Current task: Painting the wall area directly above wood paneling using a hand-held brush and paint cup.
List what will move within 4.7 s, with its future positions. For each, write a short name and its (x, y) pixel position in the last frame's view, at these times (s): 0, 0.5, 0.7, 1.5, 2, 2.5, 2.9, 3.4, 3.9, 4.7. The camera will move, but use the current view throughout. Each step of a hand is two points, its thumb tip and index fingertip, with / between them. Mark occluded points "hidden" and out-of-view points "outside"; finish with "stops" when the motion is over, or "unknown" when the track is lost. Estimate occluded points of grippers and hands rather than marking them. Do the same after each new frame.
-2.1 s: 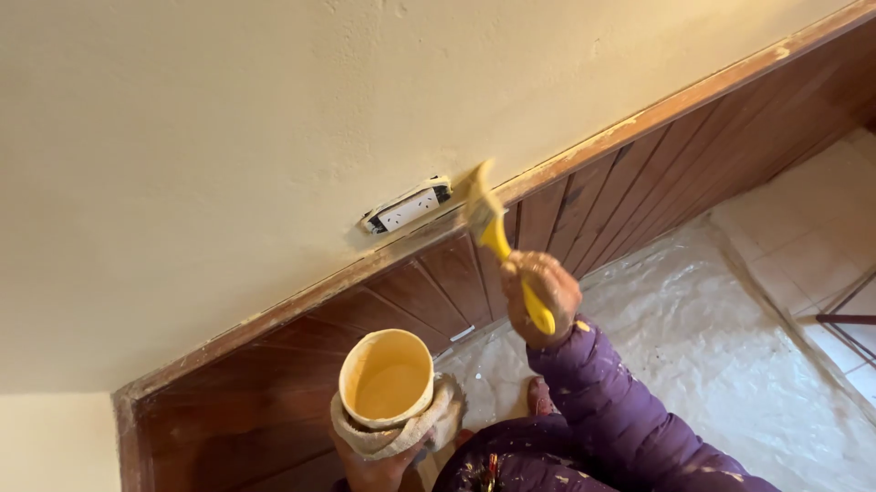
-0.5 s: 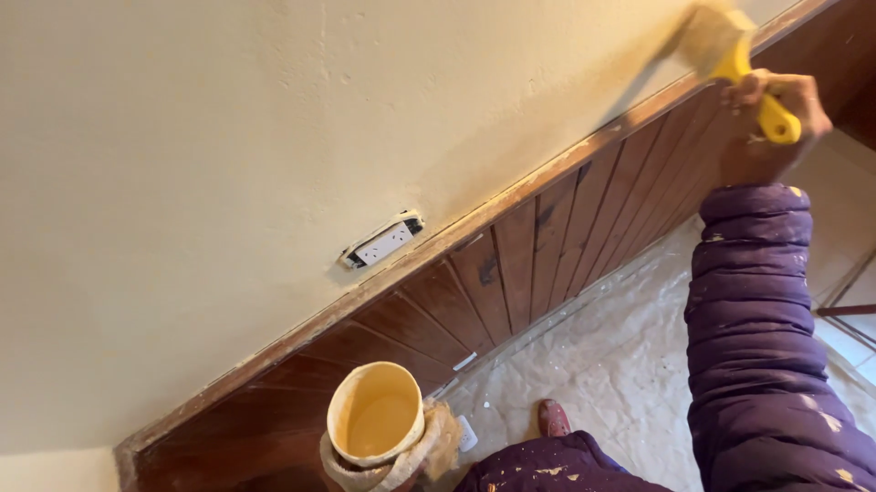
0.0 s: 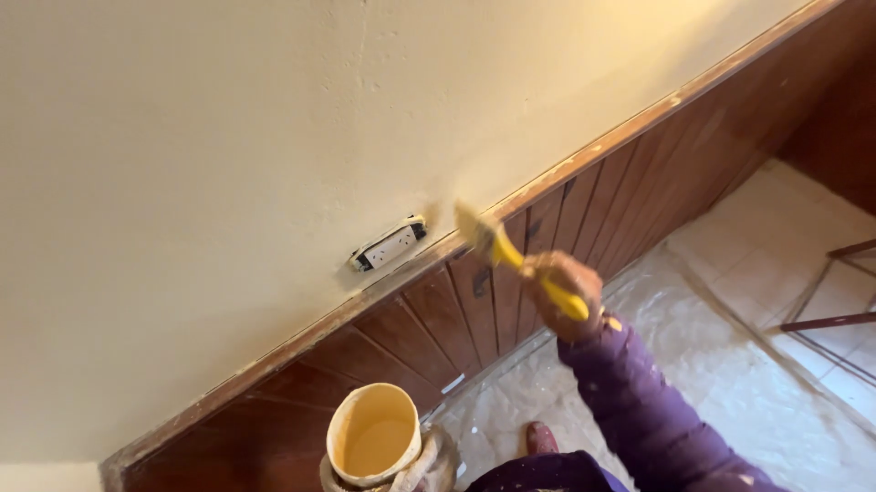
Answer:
yellow-handled paintbrush: (505, 251) (503, 364) (542, 409) outside (515, 442) (536, 423) (531, 412) (487, 400) (452, 309) (471, 252)
paint cup wrapped in a rag: hidden (413, 458) (446, 471) outside (453, 490) (440, 470) (448, 443) (407, 412) (354, 469) (328, 467)
right hand: (526, 270)/(535, 272) (536, 393)/(534, 382) (591, 382)/(579, 379) outside (557, 437)/(542, 419) (585, 427)/(570, 412) (578, 433)/(563, 413) (531, 444)/(521, 421) (495, 345)/(492, 333) (500, 288)/(503, 282)

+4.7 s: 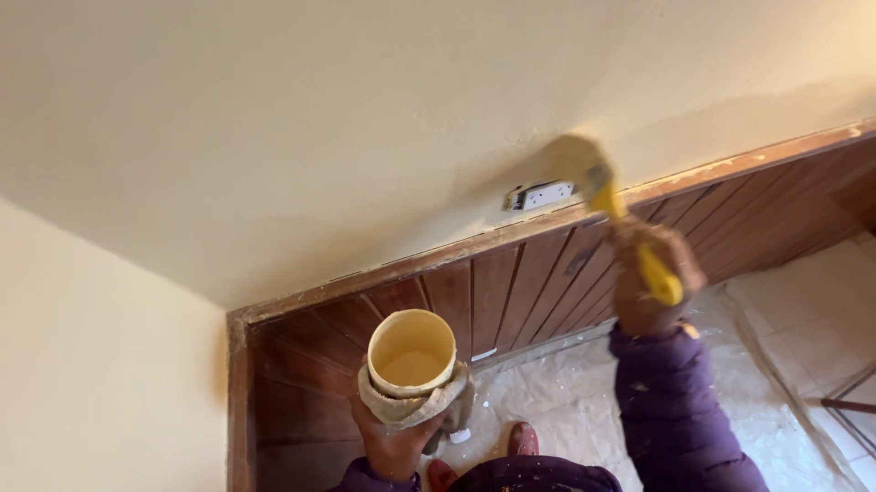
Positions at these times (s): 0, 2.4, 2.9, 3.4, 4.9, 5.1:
yellow-handled paintbrush: (606, 201) (686, 202) (652, 186) (702, 211) (692, 182) (715, 191)
paint cup wrapped in a rag: (411, 365) (409, 368) (429, 361) (440, 361) (452, 371) (449, 368)
left hand: (453, 405)/(395, 356) (437, 475)/(391, 427) (460, 408)/(395, 354) (474, 404)/(413, 353) (477, 401)/(413, 359) (473, 404)/(410, 360)
right hand: (627, 240)/(630, 236) (710, 235)/(712, 233) (687, 212)/(684, 201) (750, 248)/(735, 245) (721, 209)/(720, 206) (763, 214)/(763, 209)

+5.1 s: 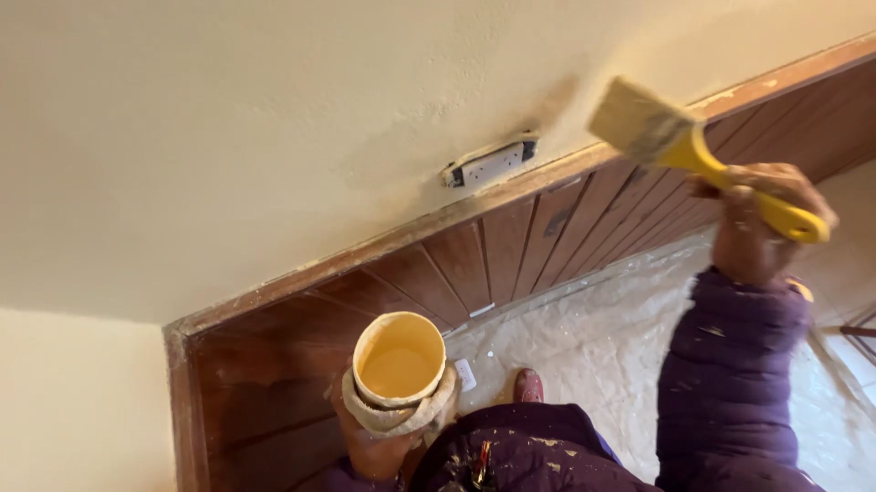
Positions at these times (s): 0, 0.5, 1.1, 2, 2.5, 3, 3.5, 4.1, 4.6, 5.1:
yellow-handled paintbrush: (693, 153) (675, 194) (525, 347) (535, 366) (557, 321) (547, 234) (505, 234) (581, 196) (605, 168) (537, 201)
paint cup wrapped in a rag: (400, 370) (400, 384) (480, 381) (438, 408) (418, 364) (409, 359) (382, 356) (387, 344) (374, 346) (375, 344)
left hand: (429, 405)/(353, 369) (434, 422)/(358, 381) (502, 419)/(423, 365) (467, 439)/(380, 394) (461, 412)/(377, 347) (442, 408)/(365, 345) (418, 401)/(362, 346) (425, 390)/(345, 345) (416, 391)/(331, 346) (419, 390)/(332, 347)
right hand: (748, 182)/(749, 173) (724, 225)/(725, 218) (546, 342)/(547, 328) (585, 365)/(575, 352) (595, 365)/(592, 345) (561, 269)/(570, 265) (528, 259)/(529, 259) (589, 226)/(593, 233) (635, 179)/(633, 190) (566, 218)/(563, 236)

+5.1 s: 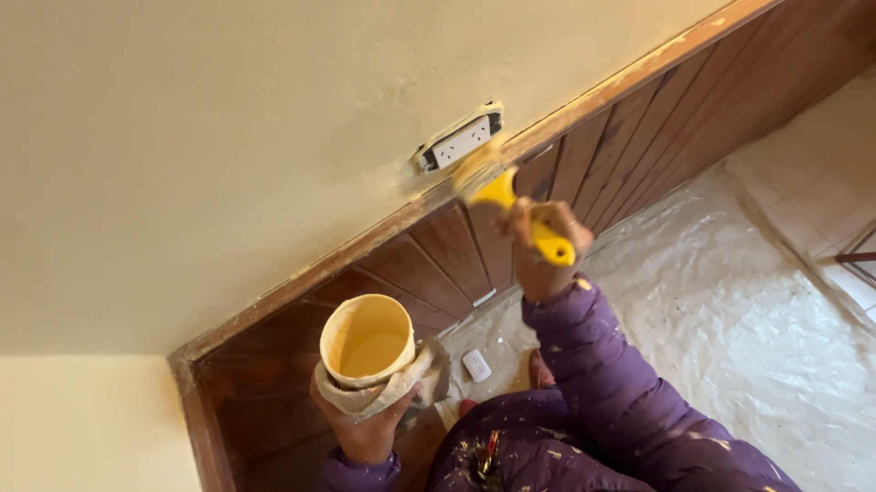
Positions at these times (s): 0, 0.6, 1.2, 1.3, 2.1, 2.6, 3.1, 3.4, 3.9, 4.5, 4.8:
yellow-handled paintbrush: (500, 191) (651, 135) (551, 174) (497, 205) (598, 155) (454, 271) (482, 339) (439, 400) (455, 378) (486, 344) (448, 314)
paint cup wrapped in a rag: (368, 351) (367, 360) (369, 364) (365, 366) (362, 375) (365, 389) (423, 407) (432, 415) (422, 418) (355, 399) (340, 391)
left hand: (415, 389)/(327, 360) (411, 397)/(325, 368) (412, 401)/(326, 374) (411, 401)/(324, 377) (409, 409)/(318, 384) (409, 418)/(323, 401) (462, 458)/(356, 430) (472, 446)/(370, 401) (462, 444)/(362, 407) (414, 429)/(301, 406) (399, 415)/(294, 391)
right hand: (529, 204)/(530, 222) (668, 160)/(671, 168) (574, 199)/(580, 204) (521, 226)/(525, 229) (619, 177)/(621, 185) (493, 268)/(497, 273) (498, 309)/(507, 306) (437, 409)/(444, 394) (467, 378)/(467, 362) (540, 355)/(525, 338) (495, 352)/(491, 346)

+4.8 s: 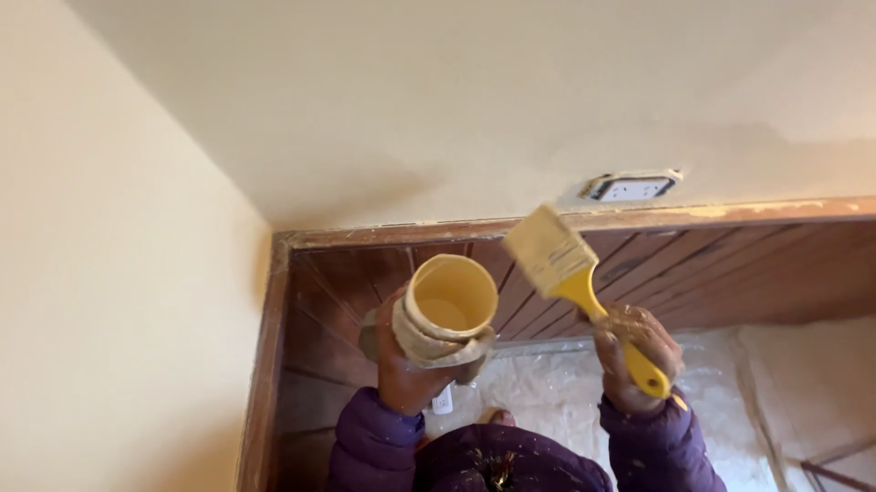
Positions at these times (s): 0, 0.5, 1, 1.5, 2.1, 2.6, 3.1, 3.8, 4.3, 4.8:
yellow-handled paintbrush: (579, 290) (572, 245) (608, 236) (579, 223) (646, 217) (674, 180) (614, 207) (611, 309) (561, 329) (549, 333)
paint cup wrapped in a rag: (448, 309) (432, 312) (430, 310) (431, 309) (436, 310) (429, 312) (436, 313) (497, 354) (522, 350) (519, 350)
left hand: (485, 355)/(410, 289) (466, 357)/(397, 298) (458, 349)/(399, 296) (462, 354)/(400, 295) (460, 352)/(397, 298) (456, 356)/(393, 303) (469, 357)/(411, 298) (510, 391)/(452, 326) (536, 396)/(477, 311) (533, 394)/(480, 315)
right hand: (610, 337)/(605, 332) (581, 280)/(585, 272) (599, 270)/(605, 264) (590, 252)/(591, 251) (634, 251)/(633, 252) (691, 207)/(689, 215) (616, 237)/(616, 244) (664, 294)/(654, 300) (574, 323)/(574, 318) (555, 349)/(557, 339)

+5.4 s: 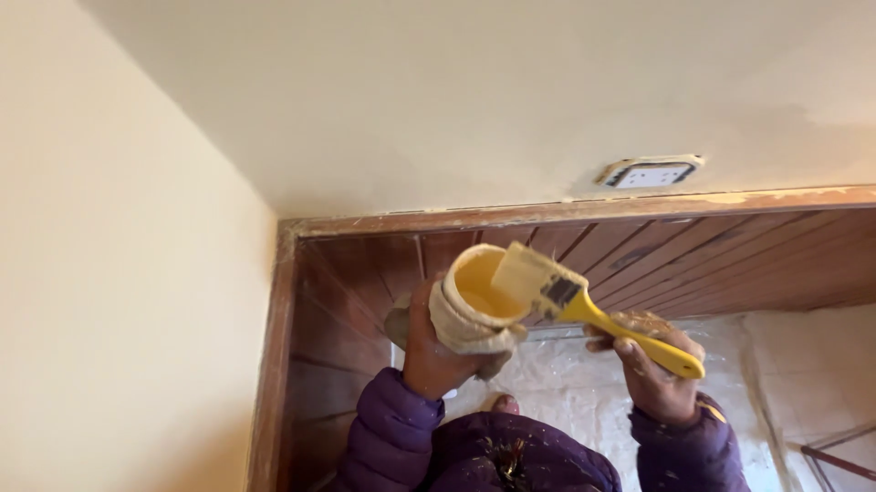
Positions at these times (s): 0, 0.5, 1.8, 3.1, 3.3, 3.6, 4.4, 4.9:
yellow-handled paintbrush: (583, 309) (605, 244) (579, 220) (510, 202) (626, 203) (516, 221) (506, 233) (517, 338)
paint cup wrapped in a rag: (483, 299) (449, 300) (401, 308) (407, 311) (415, 320) (410, 313) (420, 323) (452, 390)
left hand: (515, 355)/(445, 280) (476, 349)/(413, 285) (432, 355)/(368, 298) (443, 349)/(380, 310) (448, 361)/(388, 310) (445, 354)/(377, 308) (454, 360)/(382, 315) (484, 425)/(396, 388)
right hand: (623, 342)/(611, 322) (607, 278)/(616, 270) (584, 252)/(589, 251) (519, 248)/(522, 245) (637, 233)/(637, 235) (510, 256)/(515, 263) (526, 263)/(527, 258) (550, 312)/(547, 307)

